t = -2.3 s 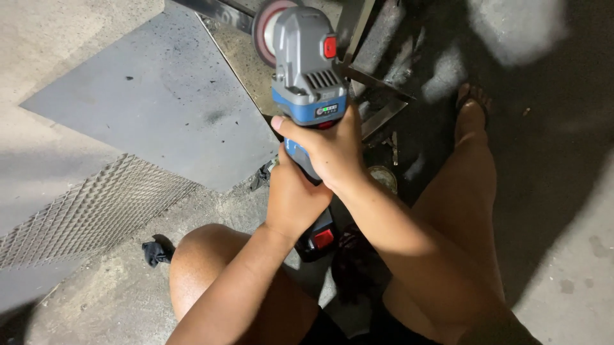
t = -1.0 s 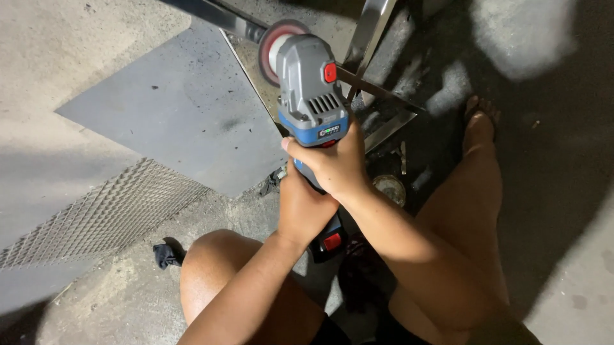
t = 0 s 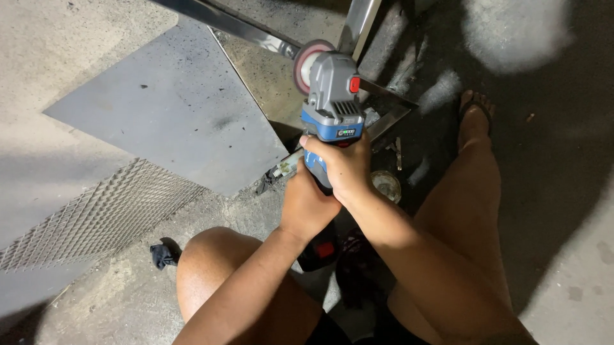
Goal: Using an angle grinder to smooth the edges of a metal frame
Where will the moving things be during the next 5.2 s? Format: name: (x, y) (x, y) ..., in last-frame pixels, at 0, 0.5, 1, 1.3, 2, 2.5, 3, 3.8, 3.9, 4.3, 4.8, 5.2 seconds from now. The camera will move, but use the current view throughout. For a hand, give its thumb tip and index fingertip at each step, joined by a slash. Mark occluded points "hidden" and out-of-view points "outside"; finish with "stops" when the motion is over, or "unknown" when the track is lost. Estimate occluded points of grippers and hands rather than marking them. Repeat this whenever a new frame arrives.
blue and gray cordless angle grinder: (329, 140) (327, 139) (320, 142) (321, 138) (320, 145) (302, 138) (299, 142) (326, 143) (328, 145) (325, 140) (335, 136) (324, 134)
left hand: (342, 190)/(304, 158) (341, 188)/(304, 156) (338, 185)/(301, 155) (340, 183)/(302, 153) (343, 185)/(303, 160) (342, 172)/(306, 152) (342, 174)/(305, 150) (343, 185)/(309, 158) (344, 186)/(308, 158) (344, 182)/(306, 153) (339, 185)/(306, 155) (336, 181)/(300, 152)
right hand: (296, 139)/(317, 121) (292, 139)/(312, 121) (289, 146)/(309, 120) (286, 142)/(308, 115) (285, 148)/(307, 122) (269, 146)/(288, 109) (264, 150)/(284, 108) (293, 148)/(315, 120) (295, 148)/(318, 120) (290, 142)/(313, 115) (296, 127)/(329, 115) (284, 131)/(330, 106)

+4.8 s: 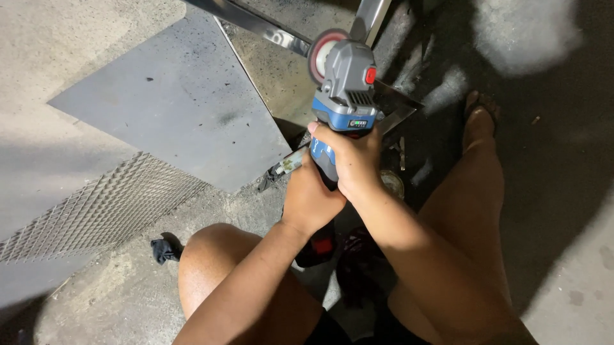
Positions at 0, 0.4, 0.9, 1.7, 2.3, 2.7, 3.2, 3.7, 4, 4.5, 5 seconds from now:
blue and gray cordless angle grinder: (340, 132) (329, 130) (327, 129) (317, 129) (334, 138) (363, 151) (370, 194) (378, 183) (367, 157) (354, 131) (344, 135)
left hand: (343, 181)/(310, 151) (340, 178)/(304, 147) (340, 177)/(299, 148) (351, 178)/(300, 149) (356, 195)/(312, 158) (386, 222)/(371, 175) (390, 255)/(363, 225) (387, 245)/(376, 204) (382, 221)/(362, 187) (349, 186)/(336, 159) (347, 179)/(333, 152)
right hand: (301, 122)/(334, 110) (289, 125)/(336, 101) (297, 122)/(341, 97) (278, 128)/(330, 87) (293, 120)/(343, 104) (345, 107)/(358, 79) (361, 190)/(374, 177) (365, 183)/(364, 175) (346, 158)/(353, 135) (329, 131)/(339, 113) (317, 134)/(334, 109)

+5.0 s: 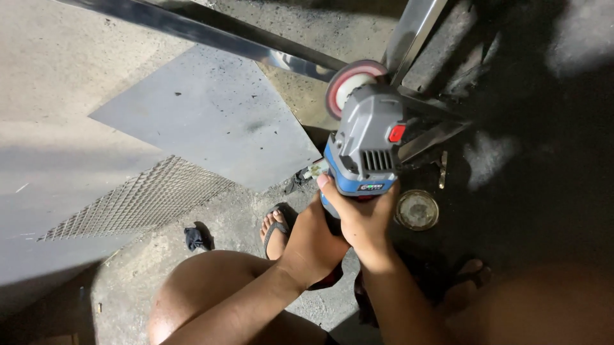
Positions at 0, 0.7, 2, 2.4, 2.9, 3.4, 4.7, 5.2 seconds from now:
blue and gray cordless angle grinder: (356, 182) (338, 174) (343, 164) (343, 164) (350, 167) (356, 170) (359, 172) (356, 167)
left hand: (353, 229)/(343, 193) (351, 219)/(337, 197) (359, 227)/(334, 193) (365, 225)/(336, 190) (366, 227)/(337, 196) (367, 225)/(341, 198) (356, 216)/(334, 195) (354, 219)/(331, 191)
right hand: (324, 181)/(347, 156) (302, 173)/(339, 134) (308, 175)/(327, 144) (307, 177)/(325, 143) (306, 178)/(341, 142) (315, 179)/(343, 152) (318, 173)/(344, 151) (316, 172)/(340, 150)

